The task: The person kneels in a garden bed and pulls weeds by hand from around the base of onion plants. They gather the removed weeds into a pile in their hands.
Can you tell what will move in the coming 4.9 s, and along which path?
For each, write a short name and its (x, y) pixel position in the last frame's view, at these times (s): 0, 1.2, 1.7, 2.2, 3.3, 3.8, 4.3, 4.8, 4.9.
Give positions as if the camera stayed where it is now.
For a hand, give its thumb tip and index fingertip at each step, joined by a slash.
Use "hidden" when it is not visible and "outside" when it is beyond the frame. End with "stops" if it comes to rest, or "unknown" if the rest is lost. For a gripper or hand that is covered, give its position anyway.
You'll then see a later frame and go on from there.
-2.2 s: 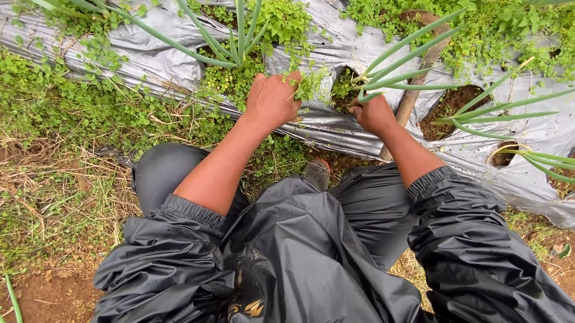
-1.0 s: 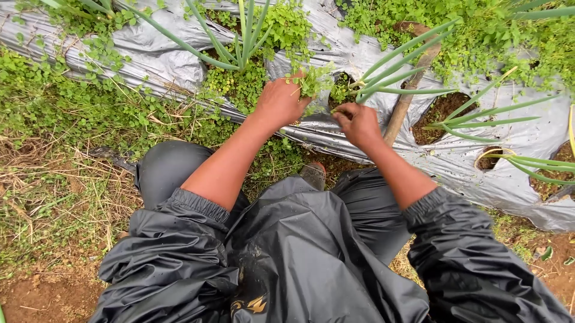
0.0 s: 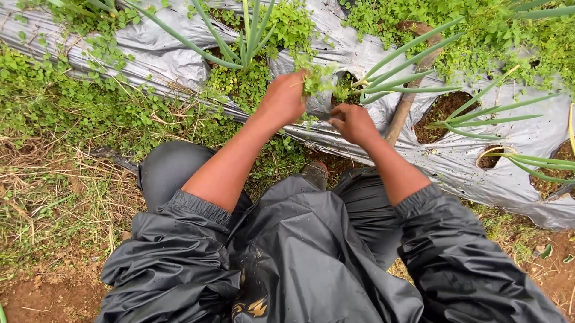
left hand: (302, 98)/(306, 83) (304, 97)/(306, 82) (315, 99)/(313, 80) (327, 108)/(306, 106) (303, 94)/(313, 74) (303, 96)/(312, 79) (326, 97)/(311, 75) (312, 99)/(310, 86) (311, 100)/(311, 86)
right hand: (331, 122)/(329, 116) (347, 99)/(347, 99) (334, 112)/(332, 112) (319, 109)/(318, 105) (335, 95)/(344, 96) (337, 100)/(339, 100) (325, 99)/(327, 96) (324, 113)/(325, 109) (330, 113)/(331, 108)

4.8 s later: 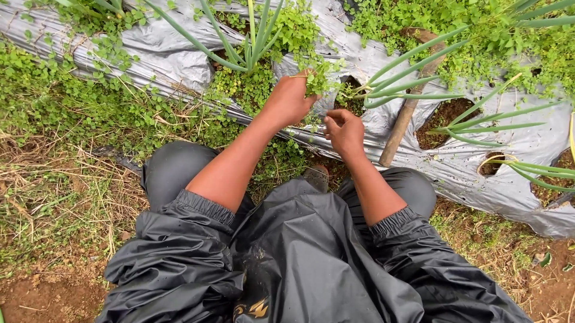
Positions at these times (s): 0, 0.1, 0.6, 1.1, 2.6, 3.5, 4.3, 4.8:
left hand: (315, 103)/(313, 90) (314, 104)/(314, 90) (314, 100)/(315, 85) (313, 99)/(314, 82) (315, 100)/(315, 84) (315, 103)/(306, 101) (317, 102)/(304, 103) (313, 104)/(299, 107)
right hand: (326, 117)/(328, 113) (333, 117)/(333, 112) (339, 104)/(344, 99) (344, 104)/(345, 104) (342, 103)/(344, 104) (347, 130)/(347, 120) (356, 105)/(360, 91) (364, 98)/(363, 94)

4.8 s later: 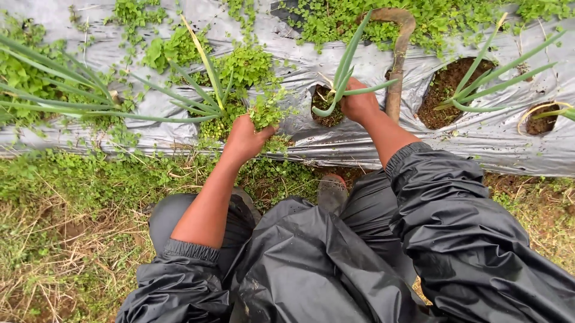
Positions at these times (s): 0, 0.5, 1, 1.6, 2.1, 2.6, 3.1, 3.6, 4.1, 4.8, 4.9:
left hand: (273, 130)/(259, 137) (273, 128)/(260, 139) (276, 129)/(263, 133) (276, 130)/(263, 138) (278, 130)/(263, 138) (280, 129)/(266, 138) (274, 137)/(273, 125) (275, 138)/(275, 125) (279, 131)/(271, 134) (292, 138)/(268, 138) (290, 139)/(271, 137)
right hand: (343, 100)/(343, 95) (344, 104)/(346, 105) (349, 109)/(351, 107) (351, 103)/(353, 102) (350, 105)/(351, 101) (341, 118)/(342, 111) (347, 106)/(349, 106) (348, 110)/(352, 112) (337, 124)/(342, 124) (288, 137)/(286, 128) (296, 140)/(290, 125)

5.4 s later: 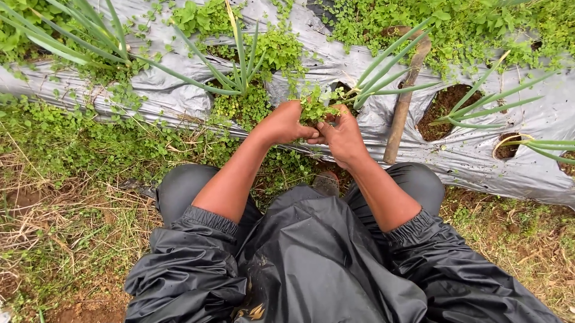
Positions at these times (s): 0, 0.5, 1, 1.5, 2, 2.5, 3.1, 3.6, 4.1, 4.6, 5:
bunch of leafy green weeds: (315, 105) (304, 99) (301, 86) (307, 87) (307, 87) (309, 88) (312, 91) (310, 94) (310, 106) (302, 94) (304, 91)
left hand: (315, 138)/(301, 124) (309, 129)/(298, 121) (307, 111)/(292, 111) (314, 114)/(297, 109) (314, 115)/(297, 111) (312, 115)/(298, 110) (314, 117)/(301, 111) (314, 117)/(299, 110) (314, 135)/(299, 124) (304, 119)/(294, 109) (305, 117)/(298, 111)
right hand: (318, 122)/(322, 112) (324, 123)/(324, 120) (333, 108)/(339, 97) (336, 98)/(337, 100) (346, 115)/(348, 118) (342, 111)/(342, 107) (344, 112)/(343, 114) (331, 102)/(331, 102) (318, 134)/(312, 126) (374, 115)/(372, 113) (356, 96)/(357, 92)

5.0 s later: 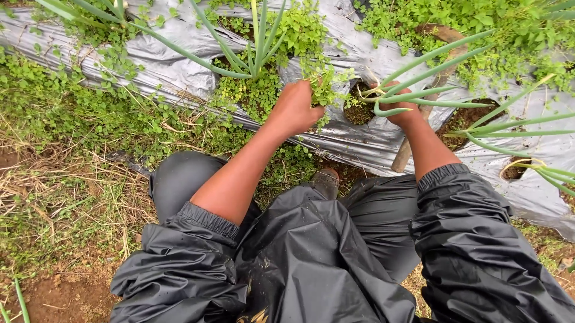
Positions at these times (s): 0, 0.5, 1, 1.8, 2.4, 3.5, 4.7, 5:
right hand: (373, 96)/(375, 91) (374, 93)/(370, 86) (376, 86)/(373, 89) (379, 96)/(379, 101) (378, 114)/(382, 114) (371, 107)/(379, 103) (378, 104)/(383, 99) (383, 106)/(386, 100)

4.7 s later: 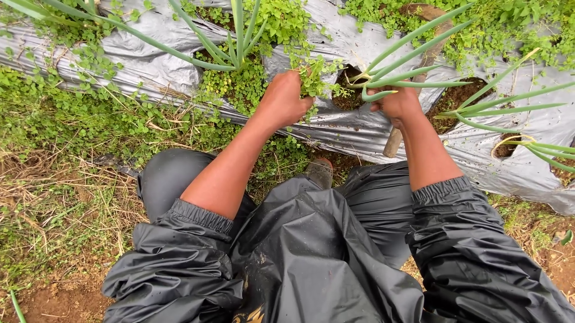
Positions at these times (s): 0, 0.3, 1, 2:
right hand: (367, 92)/(372, 86) (372, 94)/(374, 87) (375, 102)/(376, 104) (349, 112)/(342, 106)

